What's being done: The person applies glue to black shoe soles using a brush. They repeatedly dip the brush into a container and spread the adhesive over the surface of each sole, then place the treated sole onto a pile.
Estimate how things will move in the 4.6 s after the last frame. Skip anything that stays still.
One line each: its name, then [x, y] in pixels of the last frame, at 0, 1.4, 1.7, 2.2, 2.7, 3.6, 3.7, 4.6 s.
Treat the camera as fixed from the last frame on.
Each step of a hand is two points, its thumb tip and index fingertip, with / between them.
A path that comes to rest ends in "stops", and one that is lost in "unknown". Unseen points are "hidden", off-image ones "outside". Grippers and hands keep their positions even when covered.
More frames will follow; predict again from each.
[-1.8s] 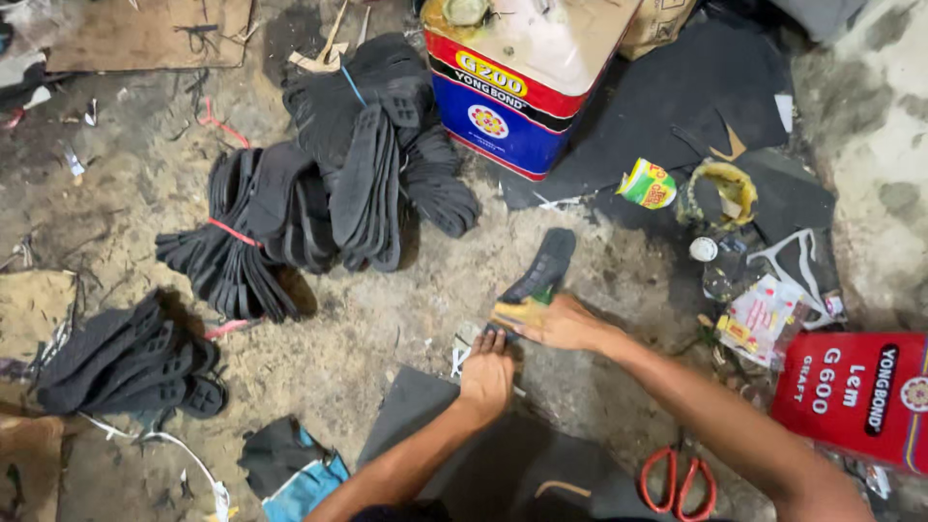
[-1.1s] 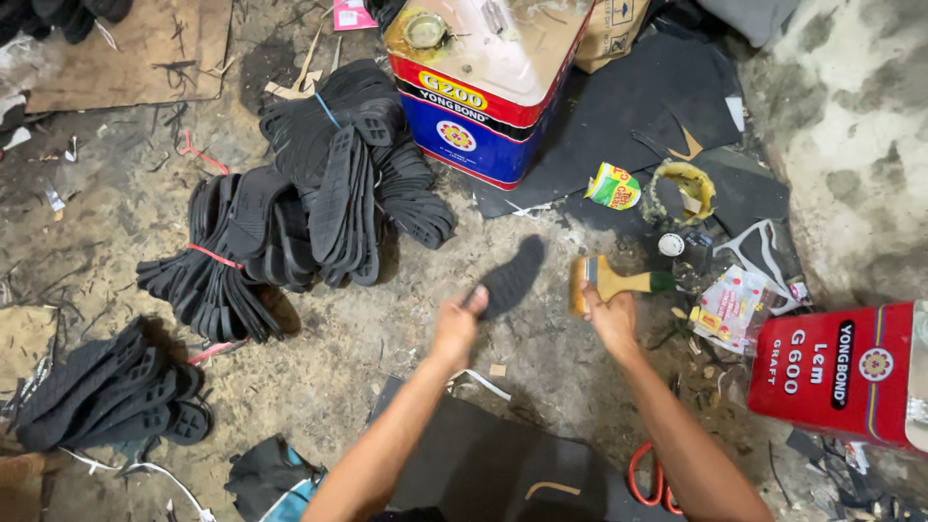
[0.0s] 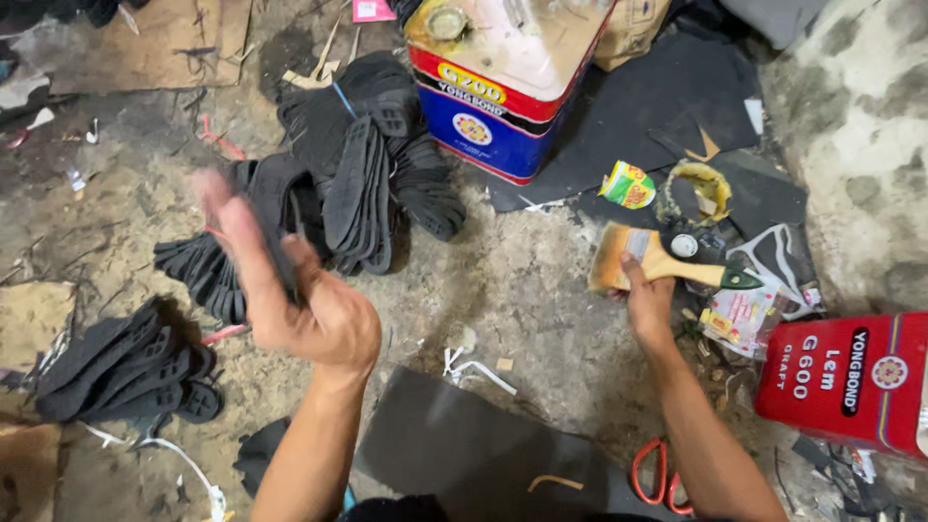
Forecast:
wooden-handled paintbrush: [660, 262] [606, 255] [609, 272] [572, 290] [513, 307] [531, 290] [524, 295] [590, 230]
black shoe sole: [268, 246] [557, 296] [536, 307] [533, 285] stops
left hand: [329, 256]/[286, 229] [533, 338]/[522, 295] [497, 369]/[501, 324] [506, 371]/[509, 336] [505, 371]/[506, 346] [488, 361]/[494, 325] stops
right hand: [625, 255]/[625, 256] [575, 258]/[580, 248] [568, 269]/[569, 281] [547, 301]/[556, 291] [526, 302]/[532, 290] [524, 292]/[521, 274] [527, 298]/[515, 274] [579, 228]/[594, 229]

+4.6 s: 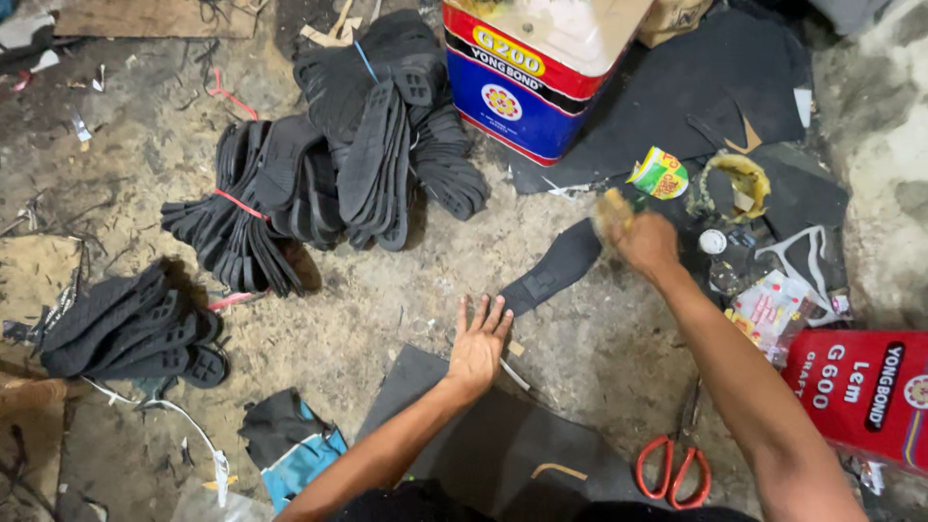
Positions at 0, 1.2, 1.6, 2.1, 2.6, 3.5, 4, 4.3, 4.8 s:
wooden-handled paintbrush: [615, 218] [563, 288] [601, 201] [605, 240] [592, 255] [597, 278] [594, 271] [606, 266] [627, 266]
black shoe sole: [552, 270] [523, 282] [515, 286] [390, 248] [87, 344] stops
black shoe sole: [362, 151] [362, 151] [362, 151] [362, 151] [362, 151] [373, 147] [382, 165] [499, 217] [538, 271]
left hand: [499, 340]/[508, 310] [498, 329]/[495, 309] [485, 332]/[482, 317] [363, 280]/[365, 254] [219, 276]/[211, 259] [401, 101]/[364, 95] [413, 145]/[363, 100] [475, 169]/[476, 170] [515, 319]/[508, 296]
right hand: [603, 215]/[618, 217] [542, 298]/[549, 282] [574, 221]/[596, 219] [580, 244]/[608, 267] [569, 267]/[593, 281] [580, 279]/[590, 274] [577, 275]/[593, 271] [586, 270]/[596, 269] [591, 271]/[598, 259]

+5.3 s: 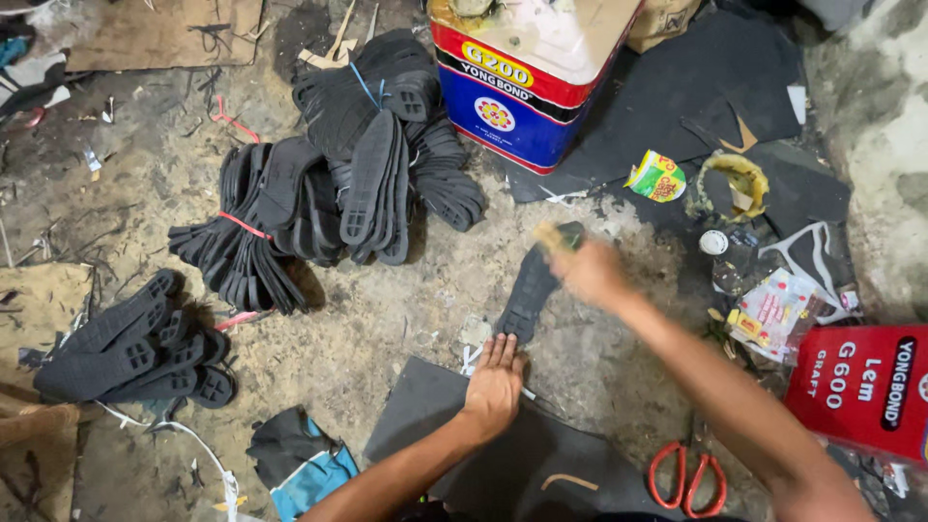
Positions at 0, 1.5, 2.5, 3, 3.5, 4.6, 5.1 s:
wooden-handled paintbrush: [557, 242] [636, 260] [572, 276] [609, 209] [612, 204] [720, 263] [710, 260]
black shoe sole: [535, 283] [546, 281] [553, 281] [555, 282] [556, 282] [222, 160] [543, 266]
left hand: [514, 381]/[517, 351] [557, 269]/[539, 241] [519, 372]/[524, 339] [519, 371]/[524, 339] [521, 370]/[524, 340] [325, 227]/[280, 194] [521, 279]/[528, 259]
right hand: [549, 272]/[555, 263] [606, 261]/[622, 252] [567, 272]/[569, 259] [589, 236]/[588, 218] [587, 221]/[605, 225] [678, 246]/[673, 250] [672, 251]/[675, 247]

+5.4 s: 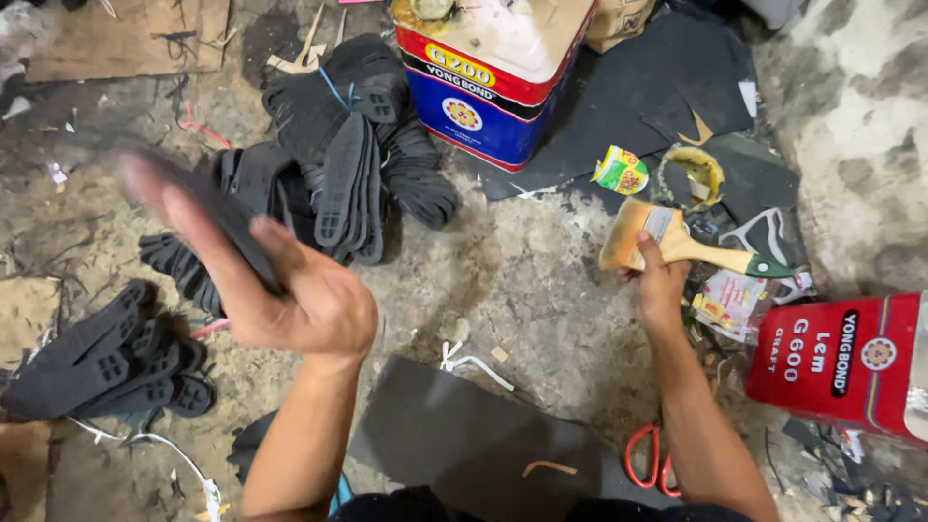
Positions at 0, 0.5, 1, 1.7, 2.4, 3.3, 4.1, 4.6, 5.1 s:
wooden-handled paintbrush: [680, 248] [671, 246] [571, 263] [609, 256] [504, 296] [510, 289] [563, 223] [617, 213] [498, 304]
black shoe sole: [210, 210] [534, 268] [510, 312] [523, 276] [522, 271] [519, 272] [518, 278] [521, 271] [500, 272]
left hand: [284, 254]/[221, 233] [507, 317]/[516, 291] [479, 322]/[483, 310] [502, 342]/[499, 310] [495, 365]/[498, 333] [473, 363]/[481, 327] [474, 363]/[481, 327] [501, 338]/[498, 301] [473, 325]/[469, 306]
right hand: [641, 233]/[641, 232] [634, 236]/[636, 230] [555, 276]/[570, 263] [585, 245]/[582, 253] [505, 295]/[498, 274] [502, 292]/[496, 275] [549, 226]/[573, 236] [586, 213]/[589, 218] [488, 306]/[483, 280]

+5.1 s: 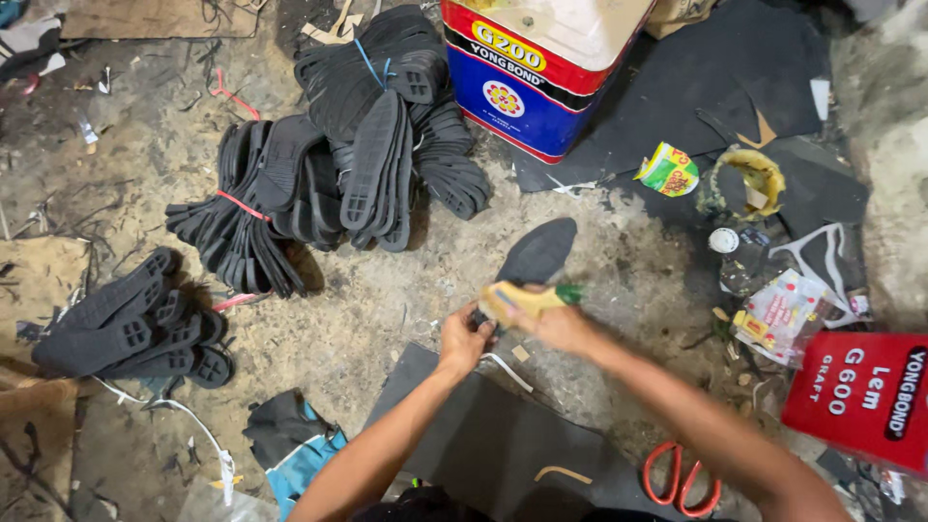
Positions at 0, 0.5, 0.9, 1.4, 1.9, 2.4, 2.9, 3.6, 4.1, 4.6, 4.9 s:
wooden-handled paintbrush: [525, 302] [626, 204] [614, 228] [611, 230] [649, 251] [545, 297] [567, 246] [538, 297] [660, 210] [714, 274] [669, 262]
black shoe sole: [528, 267] [523, 273] [232, 182] [99, 300] stops
black shoe sole: [370, 160] [370, 160] [370, 160] [373, 151] [531, 239] [553, 266] [551, 273] [554, 267] [560, 261] [586, 242] [548, 277]
left hand: [496, 320]/[493, 299] [491, 305]/[490, 283] [224, 234]/[224, 233] [369, 181]/[341, 160] [527, 288]/[510, 257] [521, 371]/[526, 334] [523, 369]/[526, 333] [521, 368]/[525, 334] [546, 310]/[539, 301] [580, 254]/[565, 246] [520, 334]/[504, 297]
right hand: [514, 303]/[510, 275] [595, 217]/[604, 218] [584, 237]/[609, 244] [585, 239]/[609, 251] [621, 253]/[633, 237] [558, 308]/[558, 292] [558, 259]/[563, 238] [546, 288]/[553, 274] [621, 211]/[627, 213] [674, 264]/[670, 270] [628, 254]/[631, 256]

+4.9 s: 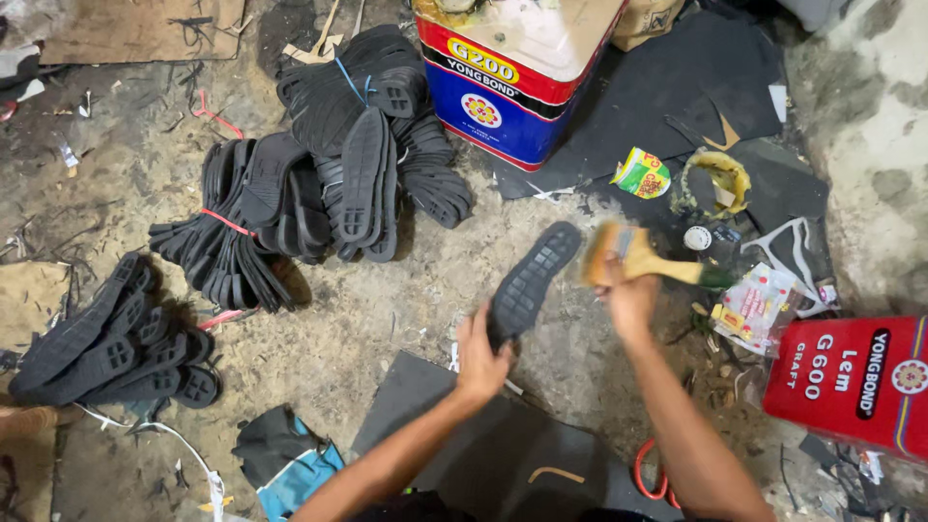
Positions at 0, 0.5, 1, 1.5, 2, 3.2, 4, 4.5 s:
wooden-handled paintbrush: [645, 262] [577, 221] [549, 254] [635, 239] [686, 255] [608, 258] [530, 308] [566, 243]
black shoe sole: [531, 283] [529, 282] [531, 281] [536, 277] [395, 180] [507, 291] [537, 272] [530, 281]
left hand: [506, 339]/[489, 304] [507, 371]/[508, 339] [508, 368]/[507, 338] [512, 338]/[498, 304] [386, 212]/[375, 188] [479, 301]/[495, 286] [504, 363]/[506, 325] [502, 362]/[507, 327]
right hand: [607, 257]/[609, 259] [563, 237]/[573, 226] [534, 269]/[544, 259] [600, 232]/[624, 224] [649, 243]/[649, 242] [571, 255]/[571, 258] [533, 295]/[535, 276] [559, 253]/[567, 253]

